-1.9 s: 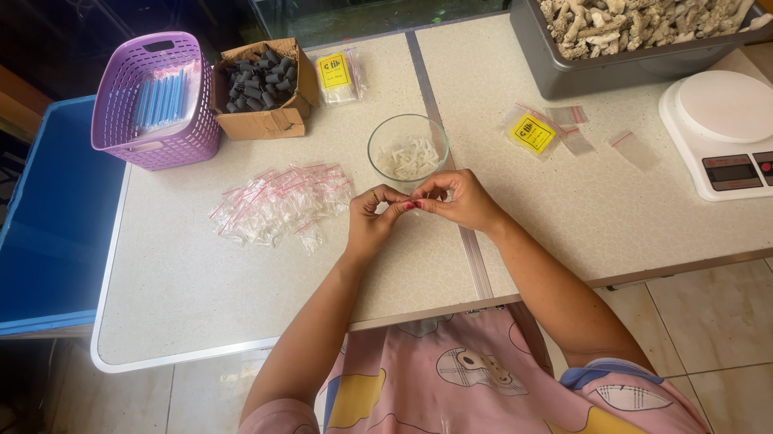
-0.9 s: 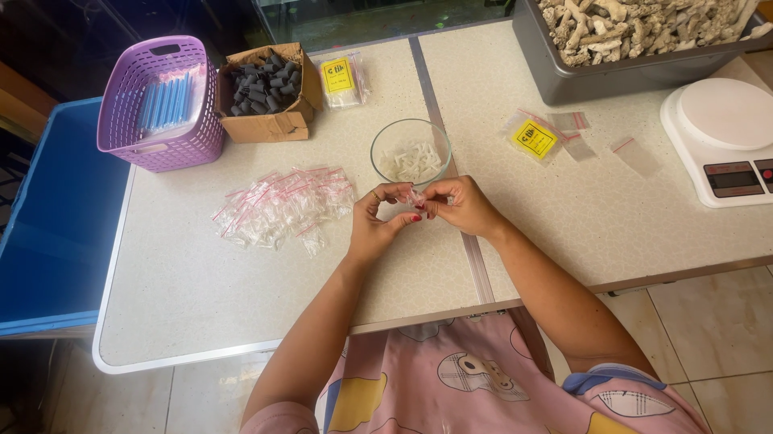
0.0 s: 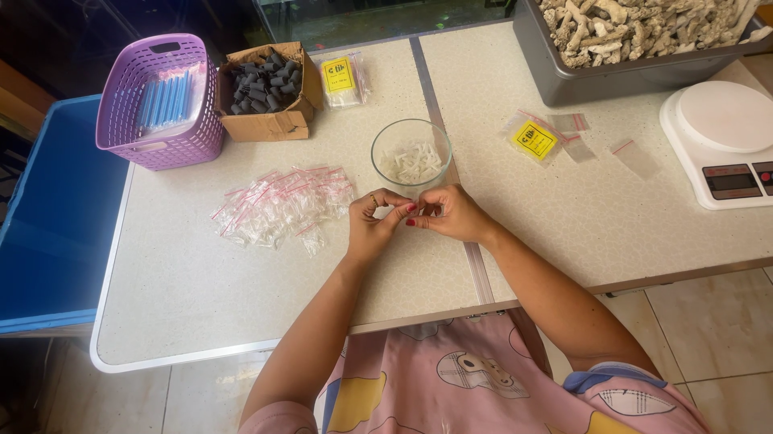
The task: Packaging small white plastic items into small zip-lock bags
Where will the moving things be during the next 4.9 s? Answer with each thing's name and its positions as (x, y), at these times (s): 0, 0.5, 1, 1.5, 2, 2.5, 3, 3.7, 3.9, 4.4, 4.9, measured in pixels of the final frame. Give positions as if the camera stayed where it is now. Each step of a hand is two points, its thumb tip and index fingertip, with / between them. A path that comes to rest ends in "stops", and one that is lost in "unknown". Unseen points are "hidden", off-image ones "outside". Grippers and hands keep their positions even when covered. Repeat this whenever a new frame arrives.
small white plastic piece: hidden hidden hidden hidden (404, 154) (415, 148) (432, 171) (421, 189) (419, 191) (417, 195) (412, 206)
left hand: (416, 205)/(412, 205) (417, 207)/(411, 194) (431, 223)/(429, 209) (431, 225)/(428, 214) (429, 222)/(427, 209) (422, 210)/(415, 197) (422, 207)/(412, 193) (420, 204)/(408, 192) (421, 205)/(410, 192) (423, 207)/(412, 193) (425, 215)/(405, 201)
right hand: (404, 226)/(414, 221) (410, 228)/(418, 220) (410, 160)/(403, 161) (401, 182)/(398, 179) (406, 158)/(400, 155) (418, 157)/(414, 138) (431, 177)/(431, 167) (421, 195)/(423, 187) (421, 196)/(421, 188) (419, 196)/(420, 194) (414, 210)/(417, 210)

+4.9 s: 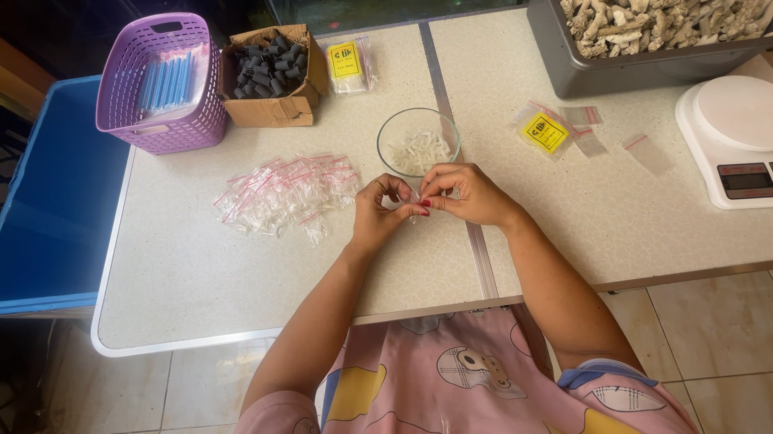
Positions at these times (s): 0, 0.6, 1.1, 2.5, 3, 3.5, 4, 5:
small clear zip-lock bag with red strip: (415, 206) (424, 186) (422, 194) (422, 196) (420, 200) (420, 202) (420, 197) (305, 187)
left hand: (429, 209)/(410, 195) (428, 199)/(416, 190) (418, 190)/(416, 184) (422, 194)/(414, 181) (418, 191)/(416, 192) (421, 194)/(418, 195) (416, 190)/(418, 189) (317, 171)/(310, 173)
right hand: (419, 204)/(421, 204) (436, 171)/(434, 177) (431, 187)/(423, 173) (431, 191)/(435, 192) (429, 196)/(430, 195) (424, 195)/(428, 197) (424, 191)/(428, 195) (445, 161)/(447, 165)

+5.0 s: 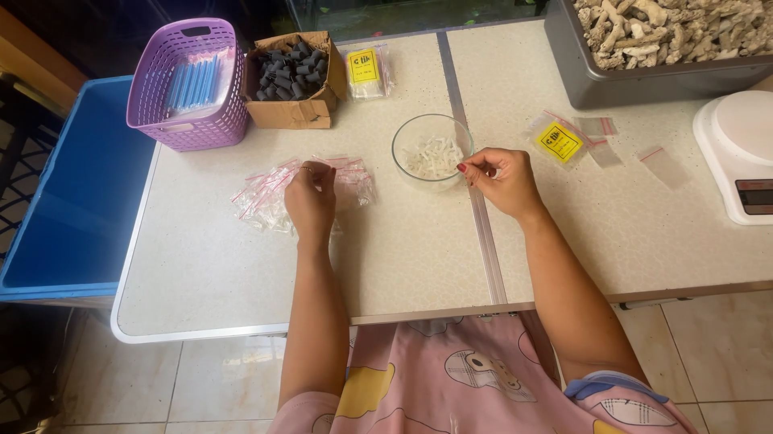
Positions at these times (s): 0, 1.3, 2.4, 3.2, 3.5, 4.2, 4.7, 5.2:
small clear zip-lock bag with red strip: (603, 153) hidden (594, 146) (597, 136) (548, 133) (432, 196) (437, 211) (443, 215)
left hand: (333, 172)/(327, 174) (371, 172)/(342, 151) (380, 172)/(379, 163) (382, 174)/(382, 169) (397, 182)/(403, 175) (425, 192)/(427, 188) (433, 199)/(430, 201) (437, 205)/(434, 205)
right hand: (460, 166)/(461, 171) (594, 162)/(608, 157) (583, 146)/(583, 146) (599, 129)/(596, 124) (543, 135)/(551, 126) (436, 203)/(437, 192) (436, 219)/(440, 212) (429, 225)/(436, 221)

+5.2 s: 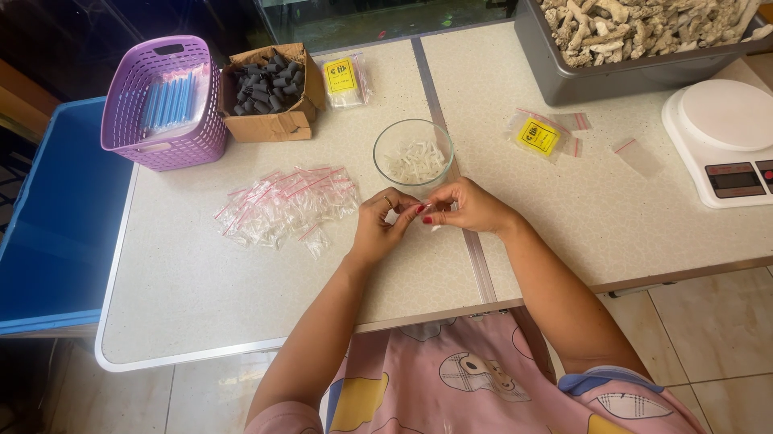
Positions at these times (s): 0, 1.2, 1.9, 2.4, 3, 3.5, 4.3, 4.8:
small clear zip-lock bag with red strip: (429, 216) (426, 216) (425, 221) (424, 222) (420, 227) (420, 205) (419, 198) (424, 209)
left hand: (422, 206)/(419, 207) (425, 209)/(423, 205) (428, 217)/(422, 210) (430, 214)/(423, 214) (429, 219)/(416, 216) (426, 211)/(417, 178) (421, 200)/(420, 198) (428, 215)/(414, 213)
right hand: (416, 227)/(422, 223) (414, 226)/(420, 224) (416, 236)/(423, 228) (417, 240)/(428, 233) (414, 239)/(422, 235) (418, 220)/(430, 217) (419, 199)/(420, 191) (420, 201)/(422, 198)

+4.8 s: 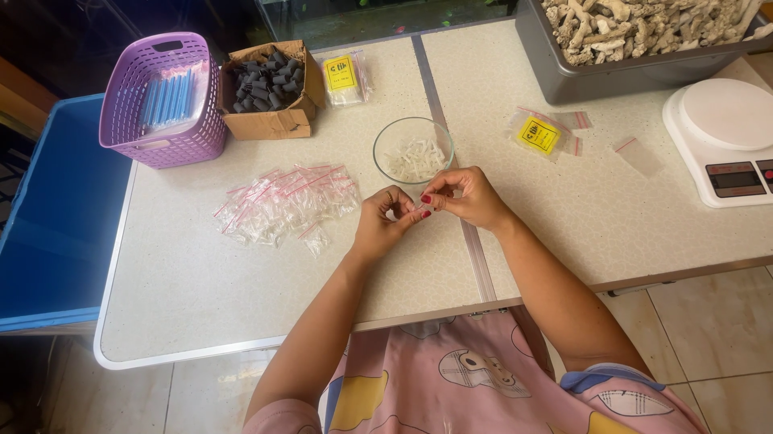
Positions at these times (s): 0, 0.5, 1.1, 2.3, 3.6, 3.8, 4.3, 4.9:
small clear zip-lock bag with red strip: (424, 207) (418, 209) (423, 210) (418, 213) (410, 207) (408, 205) (406, 202) (408, 197)
small white plastic piece: hidden hidden hidden hidden (416, 152) (415, 154) (414, 148) (416, 181)
left hand: (428, 214)/(414, 212) (419, 200)/(417, 200) (431, 227)/(422, 200) (429, 216)/(414, 209) (423, 210)/(415, 197) (421, 209)/(412, 196) (419, 206)/(408, 192) (417, 203)/(403, 192)
right hand: (421, 200)/(422, 196) (419, 198)/(422, 199) (429, 212)/(428, 207) (421, 210)/(429, 210) (422, 160)/(414, 154) (421, 159)/(416, 154) (416, 149)/(413, 147) (417, 179)/(418, 175)

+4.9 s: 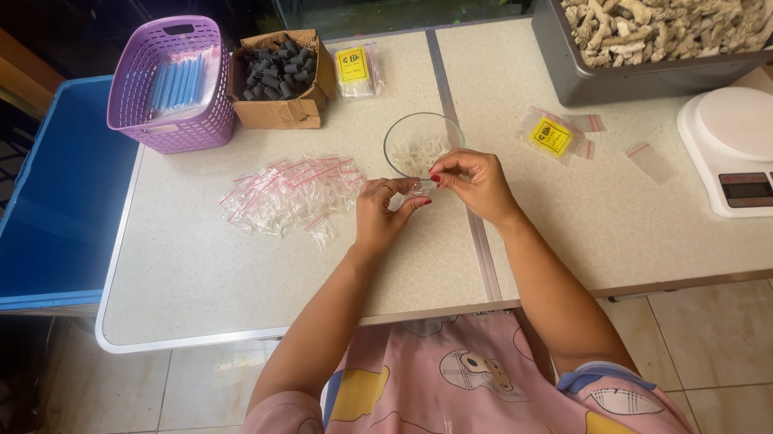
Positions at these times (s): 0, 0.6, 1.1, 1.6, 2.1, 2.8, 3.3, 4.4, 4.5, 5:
small white plastic piece: (429, 177) (419, 192) (419, 192) (419, 193) hidden hidden hidden hidden hidden hidden
left hand: (428, 200)/(415, 188) (432, 206)/(421, 190) (432, 205)/(421, 187) (431, 201)/(416, 183) (427, 197)/(413, 180) (421, 189)/(416, 188) (410, 184)/(408, 188) (421, 189)/(417, 190) (425, 194)/(418, 188) (418, 190)/(416, 193)
right hand: (430, 175)/(431, 171) (419, 190)/(422, 188) (422, 189)/(425, 191) (421, 189)/(424, 191) (423, 192)/(418, 184) (430, 187)/(425, 185) (425, 192)/(426, 189) (432, 188)/(432, 192) (431, 189)/(432, 193) (428, 196)/(429, 195)

